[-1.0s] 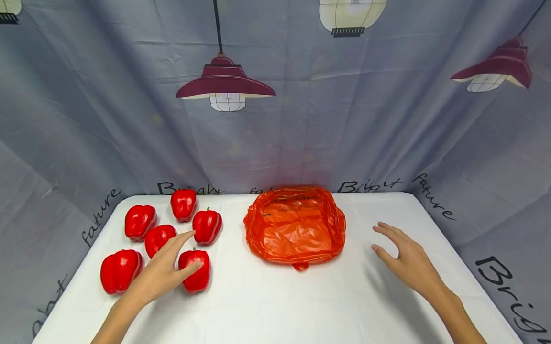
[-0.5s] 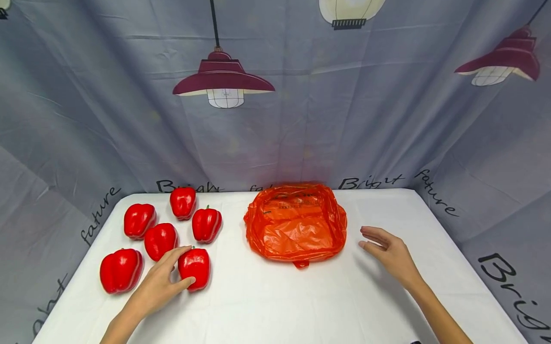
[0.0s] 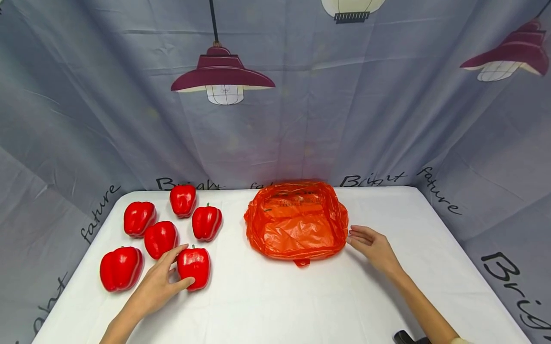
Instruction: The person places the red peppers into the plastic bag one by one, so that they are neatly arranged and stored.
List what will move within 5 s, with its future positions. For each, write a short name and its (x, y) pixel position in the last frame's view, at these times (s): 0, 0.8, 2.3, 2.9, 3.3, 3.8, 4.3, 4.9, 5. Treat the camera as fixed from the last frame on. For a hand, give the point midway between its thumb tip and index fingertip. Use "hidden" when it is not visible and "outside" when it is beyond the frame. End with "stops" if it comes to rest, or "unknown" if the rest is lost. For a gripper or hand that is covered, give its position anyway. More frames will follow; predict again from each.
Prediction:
red bell pepper: (194, 269) (227, 247) (309, 202) stops
left hand: (199, 263) (229, 242) (316, 196) (317, 194) (310, 193) (276, 196) (221, 203) (204, 211) (204, 212)

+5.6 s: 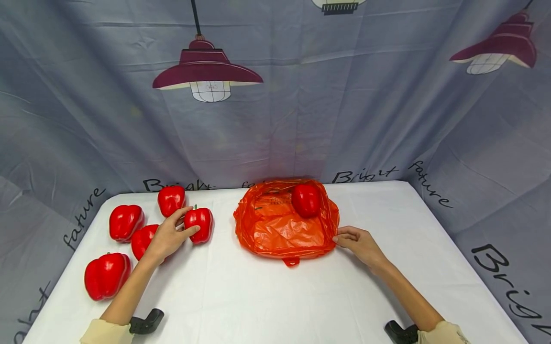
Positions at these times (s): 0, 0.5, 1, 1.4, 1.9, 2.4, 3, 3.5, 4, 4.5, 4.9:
red bell pepper: (198, 225) (208, 211) (252, 200) (272, 199) (277, 201) stops
left hand: (201, 217) (213, 204) (256, 192) (277, 192) (283, 192) (283, 190) (269, 192) (218, 206) (149, 227) (101, 253) (102, 261)

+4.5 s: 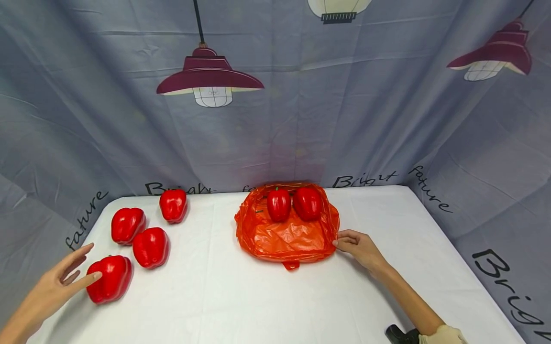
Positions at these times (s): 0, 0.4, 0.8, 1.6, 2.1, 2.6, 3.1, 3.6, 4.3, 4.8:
red bell pepper: (109, 279) (109, 279) (108, 280) (103, 274) (139, 227) (224, 208) (250, 203) (255, 205) stops
left hand: (103, 256) (104, 263) (111, 268) (101, 261) (140, 219) (226, 200) (255, 194) (260, 197) (263, 197) (246, 193)

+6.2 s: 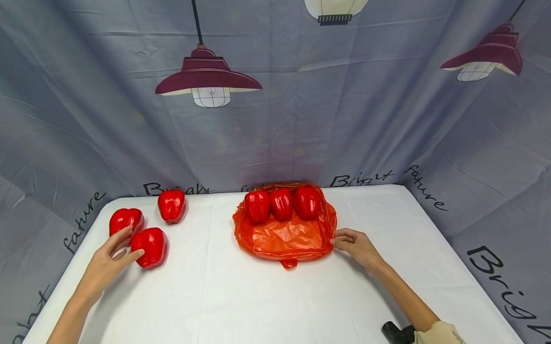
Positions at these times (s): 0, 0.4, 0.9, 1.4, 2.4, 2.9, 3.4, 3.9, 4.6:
red bell pepper: (149, 247) (149, 247) (149, 247) (157, 244) (273, 225) (303, 228) (310, 230) stops
left hand: (144, 237) (147, 241) (149, 242) (156, 238) (275, 219) (307, 222) (316, 225) stops

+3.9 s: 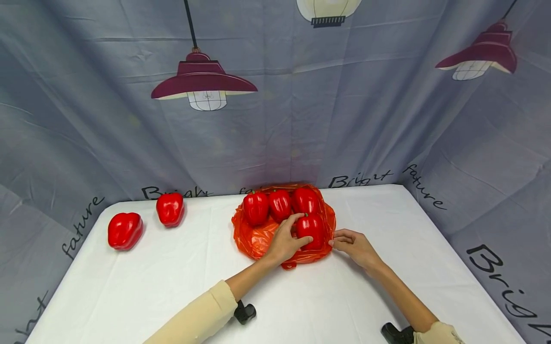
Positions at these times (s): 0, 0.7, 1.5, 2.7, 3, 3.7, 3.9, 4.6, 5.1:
red bell pepper: (125, 231) (125, 231) (125, 231) (125, 231) (125, 231) (125, 231) (126, 231) (181, 218) (241, 223)
left hand: (316, 226) (313, 224) (244, 214) (121, 210) (120, 214) (124, 220) (126, 220) (180, 208) (242, 212)

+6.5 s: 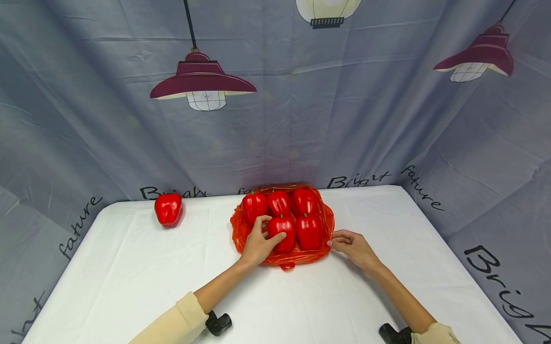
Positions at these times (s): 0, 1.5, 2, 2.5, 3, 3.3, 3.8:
red bell pepper: (169, 209) (169, 209) (169, 209) (169, 209) (168, 210) (174, 210) (209, 216)
left hand: (285, 227) (197, 199) (156, 198) (162, 201) (168, 202) (174, 203) (208, 209)

